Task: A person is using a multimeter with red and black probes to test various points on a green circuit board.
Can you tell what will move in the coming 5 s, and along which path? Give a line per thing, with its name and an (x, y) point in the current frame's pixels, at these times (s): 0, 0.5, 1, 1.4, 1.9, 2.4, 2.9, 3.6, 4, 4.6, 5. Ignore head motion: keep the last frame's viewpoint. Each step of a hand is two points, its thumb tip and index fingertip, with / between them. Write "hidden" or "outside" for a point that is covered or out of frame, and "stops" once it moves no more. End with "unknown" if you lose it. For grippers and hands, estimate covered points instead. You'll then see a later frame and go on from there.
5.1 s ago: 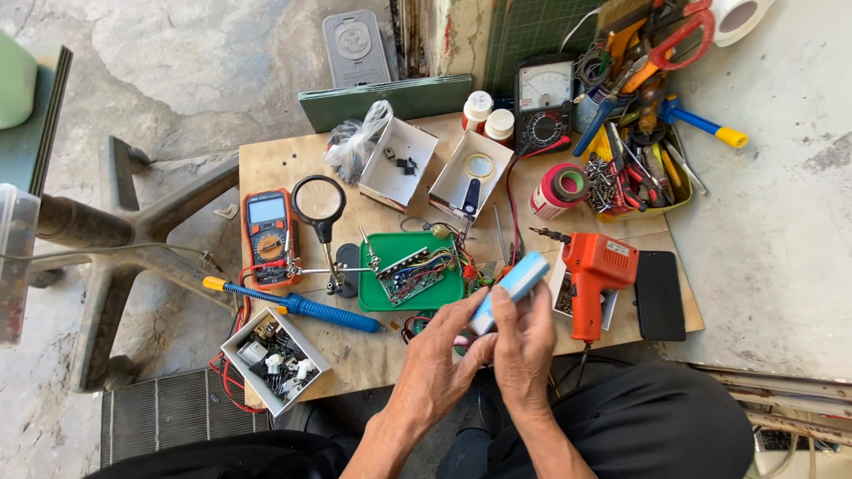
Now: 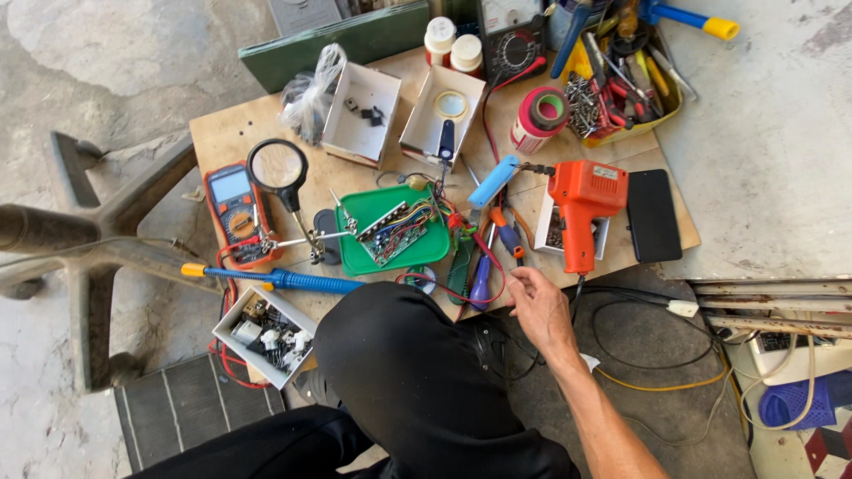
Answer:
red multimeter probe: (489, 253) (484, 253) (506, 284) (605, 224) (551, 285) (534, 275) (468, 257) (453, 297) (397, 292) (428, 301) (408, 306)
black multimeter probe: hidden hidden hidden hidden hidden (446, 356) (419, 300) (328, 294) (301, 335) (319, 316) (312, 318)
right hand: (509, 287)/(510, 281) (482, 270)/(489, 257) (507, 320)/(506, 304) (563, 281)/(564, 260) (558, 297)/(537, 316) (524, 298)/(510, 312) (470, 292)/(464, 290) (464, 334)/(452, 267) (384, 303)/(378, 283) (413, 295)/(416, 297) (392, 307)/(392, 299)

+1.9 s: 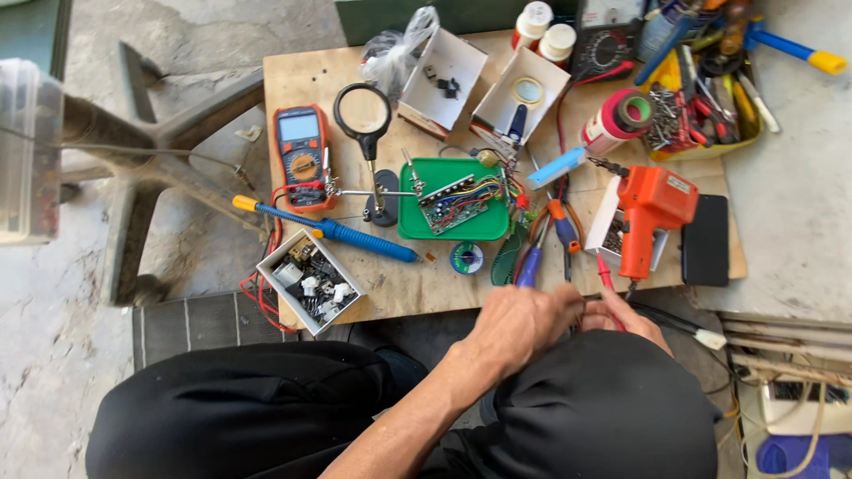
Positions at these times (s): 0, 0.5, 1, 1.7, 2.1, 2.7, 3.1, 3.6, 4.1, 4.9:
red multimeter probe: (608, 285) (608, 266) (571, 226) (575, 253) (486, 249) (499, 270) (478, 272) (467, 270) (463, 279) (428, 303)
black multimeter probe: hidden (500, 330) (491, 267) (394, 247) (359, 282) (382, 266) (375, 267) (365, 273) (379, 272) (379, 284)
left hand: (578, 316)/(577, 299) (511, 349)/(514, 303) (494, 278)/(490, 269) (384, 256)/(394, 244) (349, 280)/(367, 278) (416, 258)/(416, 250) (403, 252)/(411, 248) (397, 257)/(404, 251) (411, 258)/(423, 250) (399, 262)/(414, 263)
right hand: (612, 297)/(586, 313) (594, 287)/(569, 300) (564, 262)/(552, 261) (586, 289)/(572, 226) (473, 257)/(464, 239) (485, 262)/(484, 265) (461, 270)/(460, 263) (454, 271)/(452, 262) (445, 286)/(447, 265) (617, 51)/(629, 58)

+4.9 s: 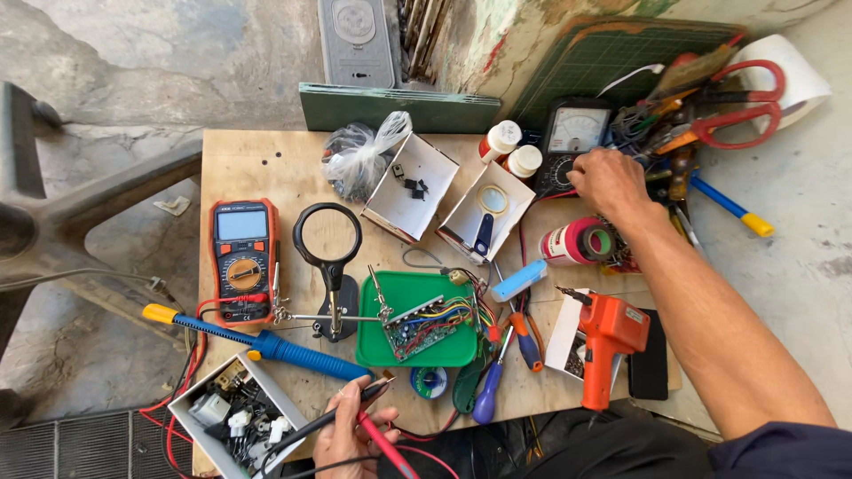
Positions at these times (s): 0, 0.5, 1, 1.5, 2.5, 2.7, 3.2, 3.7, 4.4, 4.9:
red multimeter probe: (385, 444) (389, 435) (398, 438) (419, 458) (472, 379) (453, 379) stops
black multimeter probe: (326, 418) (345, 410) (348, 413) (362, 420) (335, 393) (336, 384) stops
left hand: (352, 392)/(368, 385) (366, 392)/(381, 386) (371, 392)/(386, 388) (379, 402)/(401, 391) (379, 378)/(372, 363) (382, 371)/(375, 356) stops
right hand: (575, 178)/(584, 185) (568, 176)/(587, 186) (570, 176)/(583, 191) (490, 429)/(433, 413) (446, 367)/(451, 360) (424, 370)/(429, 361) stops

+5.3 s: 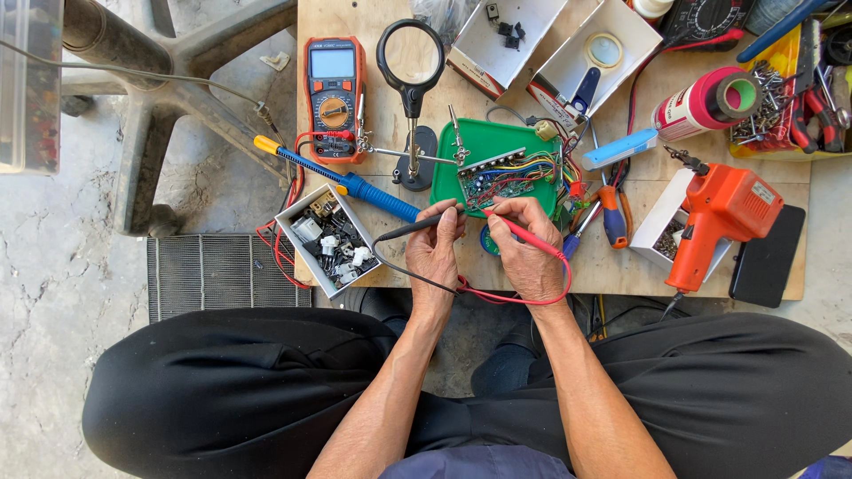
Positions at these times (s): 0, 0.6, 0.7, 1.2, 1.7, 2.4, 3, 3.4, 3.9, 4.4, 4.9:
red multimeter probe: (526, 234) (525, 233) (525, 232) (529, 237) (523, 233) (546, 248) (539, 280) (517, 289) (437, 267) (387, 254) (416, 233)
black multimeter probe: (415, 226) (416, 225) (416, 226) (417, 227) (418, 226) (457, 236) (485, 275) (475, 276) (512, 250) (573, 229) (550, 232)
left hand: (452, 217)/(453, 207) (452, 216)/(454, 206) (453, 216)/(454, 206) (453, 219)/(455, 211) (453, 218)/(460, 212) (470, 247)/(483, 225) (500, 290)/(479, 235) (497, 279)/(487, 217) (456, 246)/(461, 237) (419, 224)/(430, 215) (457, 222)/(449, 207)
right hand: (493, 222)/(498, 216) (494, 223)/(498, 218) (494, 223)/(498, 217) (494, 225)/(497, 220) (492, 222)/(496, 221) (510, 224)/(515, 219) (503, 257)/(492, 265) (469, 284)/(481, 281) (533, 261)/(519, 234) (574, 214)/(569, 212) (511, 218)/(516, 209)

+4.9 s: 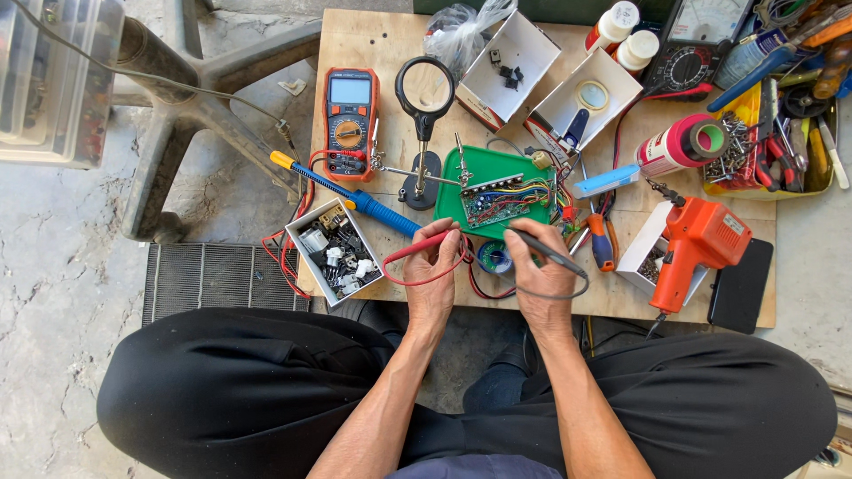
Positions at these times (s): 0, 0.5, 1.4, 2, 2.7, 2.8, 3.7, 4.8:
black multimeter probe: (545, 249) (529, 240) stops
right hand: (509, 235)/(514, 227) (491, 234)/(497, 229) stops

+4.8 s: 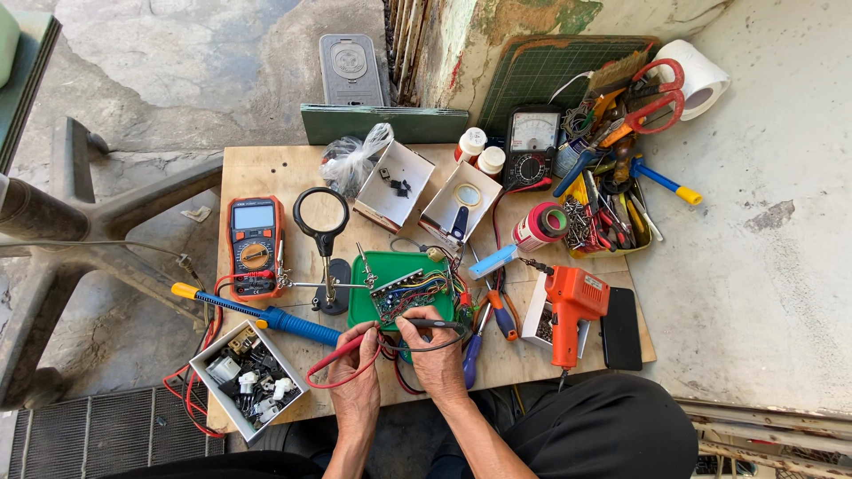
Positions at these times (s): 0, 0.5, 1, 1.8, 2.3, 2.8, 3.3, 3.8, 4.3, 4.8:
red multimeter probe: (339, 351) (340, 351) (321, 362) (332, 360) (328, 360) (330, 355) stops
black multimeter probe: (433, 323) (432, 322) (441, 332) (429, 351) (429, 353) (437, 343) (433, 341) (430, 348) (441, 334) (433, 333)
right hand: (400, 326)/(404, 326) (400, 326)/(404, 326) (406, 329)/(407, 327) (398, 346)/(398, 334) (397, 343)/(395, 331) (403, 337)/(405, 327) (405, 338)/(402, 329) (401, 343)/(398, 332) (406, 329)/(409, 321) (402, 330)/(403, 324)

